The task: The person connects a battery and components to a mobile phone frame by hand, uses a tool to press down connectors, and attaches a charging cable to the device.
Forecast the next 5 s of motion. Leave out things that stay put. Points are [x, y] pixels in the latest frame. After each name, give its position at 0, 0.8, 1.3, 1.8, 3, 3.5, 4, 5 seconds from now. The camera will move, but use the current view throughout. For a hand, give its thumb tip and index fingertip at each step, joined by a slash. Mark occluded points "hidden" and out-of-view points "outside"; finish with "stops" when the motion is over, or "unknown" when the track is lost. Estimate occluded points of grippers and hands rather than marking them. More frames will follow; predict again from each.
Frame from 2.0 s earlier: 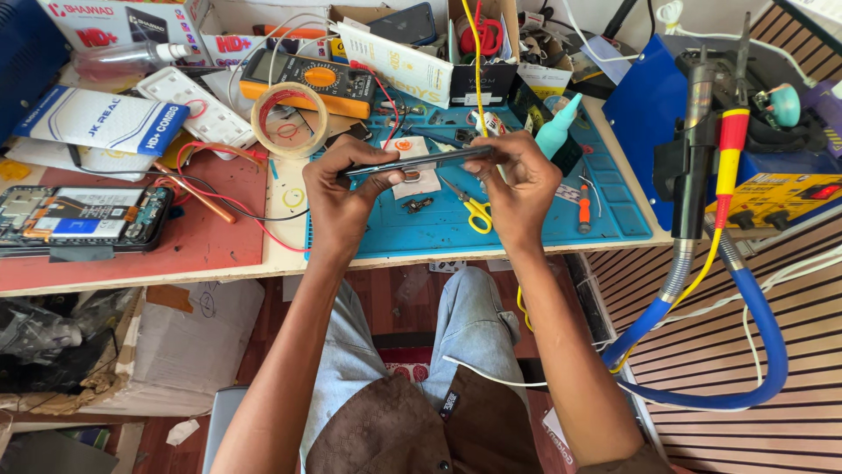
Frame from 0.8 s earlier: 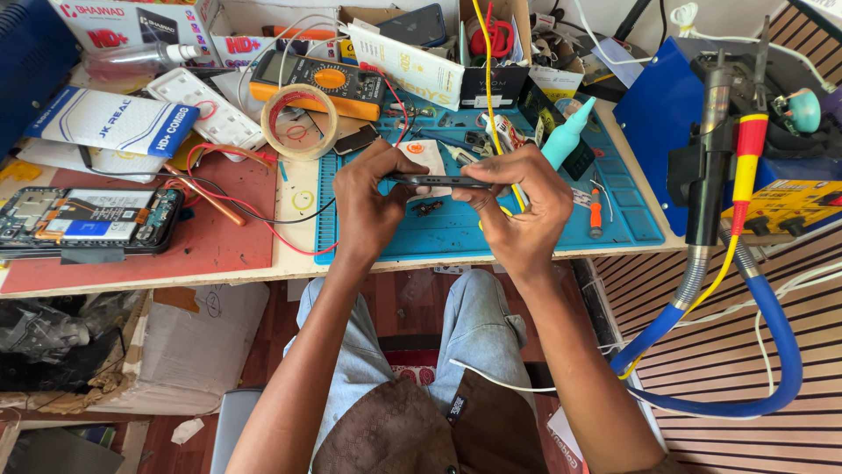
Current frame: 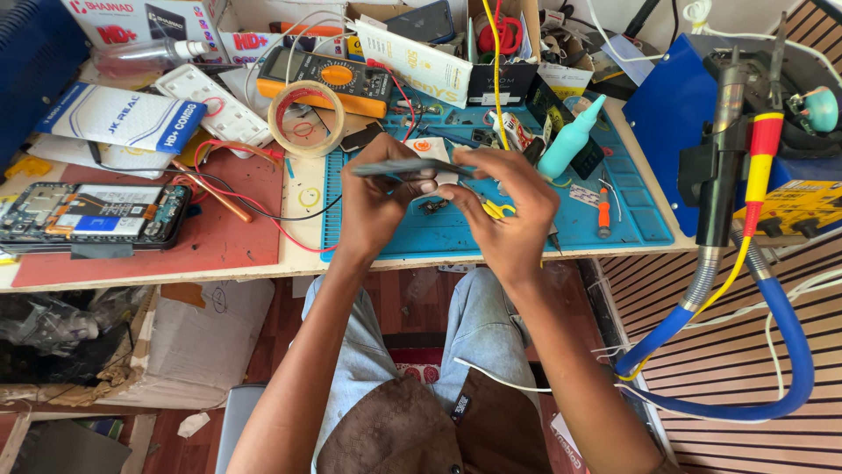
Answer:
black smartphone: [410, 167] [396, 172] [384, 178] [384, 175] [389, 162] [431, 174] [423, 132] [378, 147]
left hand: [436, 184]/[417, 175] [432, 188]/[404, 177] [424, 191]/[412, 182] [423, 192]/[407, 183] [403, 173]/[377, 126] [421, 190]/[413, 159] [407, 150]/[385, 116] [373, 131]/[362, 110]
right hand: [442, 185]/[462, 156] [428, 198]/[453, 158] [379, 193]/[397, 161] [390, 202]/[411, 164] [451, 162]/[464, 143] [464, 182]/[487, 160] [452, 173]/[485, 171] [477, 363]/[483, 353]

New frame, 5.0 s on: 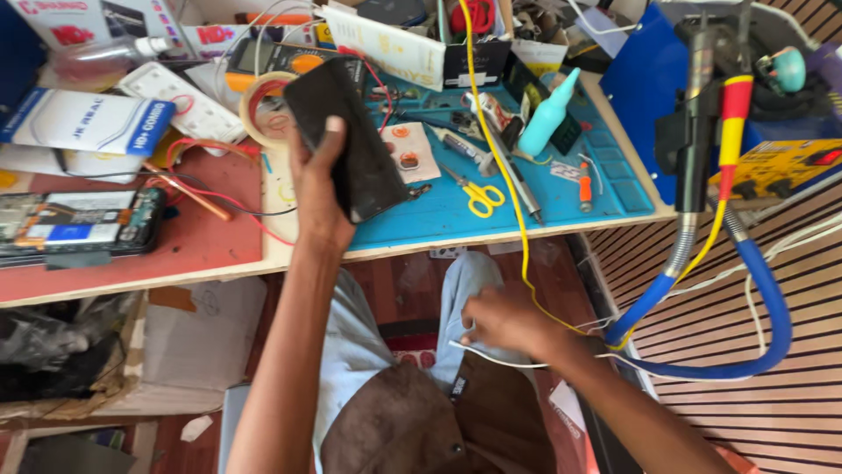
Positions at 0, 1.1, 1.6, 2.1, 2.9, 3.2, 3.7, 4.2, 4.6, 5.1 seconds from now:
black smartphone: [346, 140] [404, 144] [448, 152] [409, 138] [404, 145] [384, 134] [366, 126] [373, 129] [385, 133] [389, 139]
white charging cable: [533, 366] [684, 355] [660, 307] [629, 294] [622, 279] [623, 269] [568, 274] [496, 261] [502, 281] [502, 290]
left hand: [338, 124]/[327, 103] [396, 197]/[367, 83] [428, 153]/[407, 81] [385, 122]/[410, 100] [388, 128]/[411, 106] [362, 111]/[383, 89] [347, 106]/[383, 90] [354, 105]/[376, 78] [376, 110]/[397, 82] [381, 113]/[400, 87]
right hand: [466, 348]/[472, 338] [512, 189]/[497, 163] [498, 182]/[507, 152] [473, 174]/[486, 143] [458, 179]/[461, 161] [452, 167]/[455, 153] [430, 172]/[433, 160] [468, 115]/[456, 139] [447, 133]/[441, 152] [445, 135]/[444, 154]

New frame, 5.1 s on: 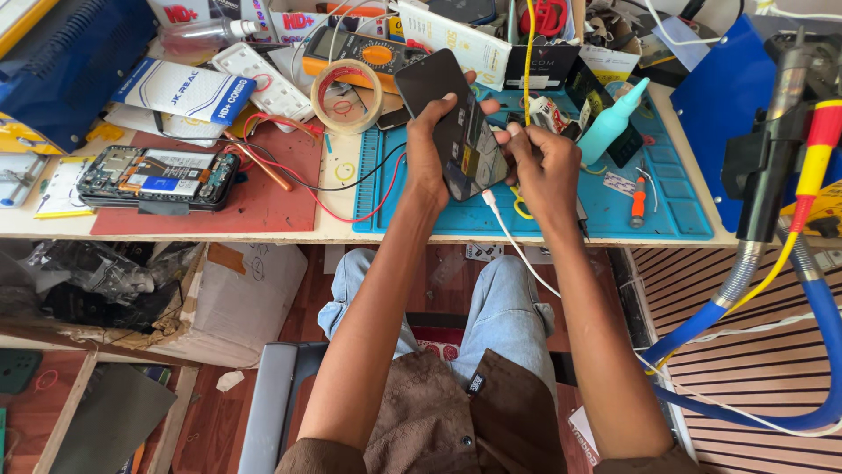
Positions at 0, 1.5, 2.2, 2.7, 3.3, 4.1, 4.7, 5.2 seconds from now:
left hand: [448, 98]/[470, 73] [448, 99]/[472, 74] [449, 99]/[473, 75] [451, 100]/[473, 76] [459, 96]/[481, 73] [404, 77]/[496, 75] [398, 78]/[486, 73] [388, 80]/[478, 70]
right hand: [510, 127]/[504, 147] [511, 127]/[505, 151] [513, 127]/[501, 144] [512, 128]/[503, 150] [518, 128]/[505, 141] [516, 129]/[521, 156] [520, 125]/[515, 150] [636, 121]/[564, 183]

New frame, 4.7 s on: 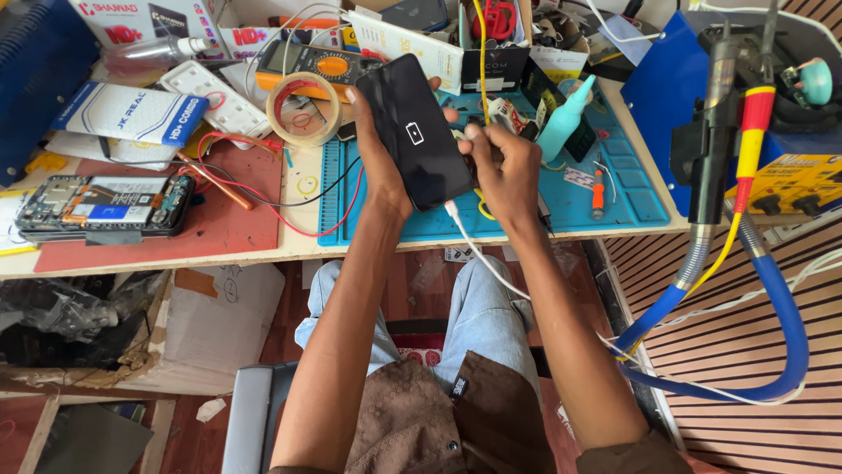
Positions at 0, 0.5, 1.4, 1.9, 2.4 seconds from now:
black smartphone: [413, 132] [406, 129] [409, 134] [433, 164] [437, 169]
white charging cable: [524, 295] [527, 293] [514, 299] [522, 318] [521, 317]
left hand: [344, 89]/[433, 79] [335, 91]/[425, 77] [341, 93]/[430, 86] [415, 114]/[386, 99] [419, 128]/[405, 117]
right hand: [471, 128]/[469, 153] [573, 118]/[517, 182] [503, 119]/[482, 179] [497, 125]/[482, 177] [501, 133]/[490, 181]

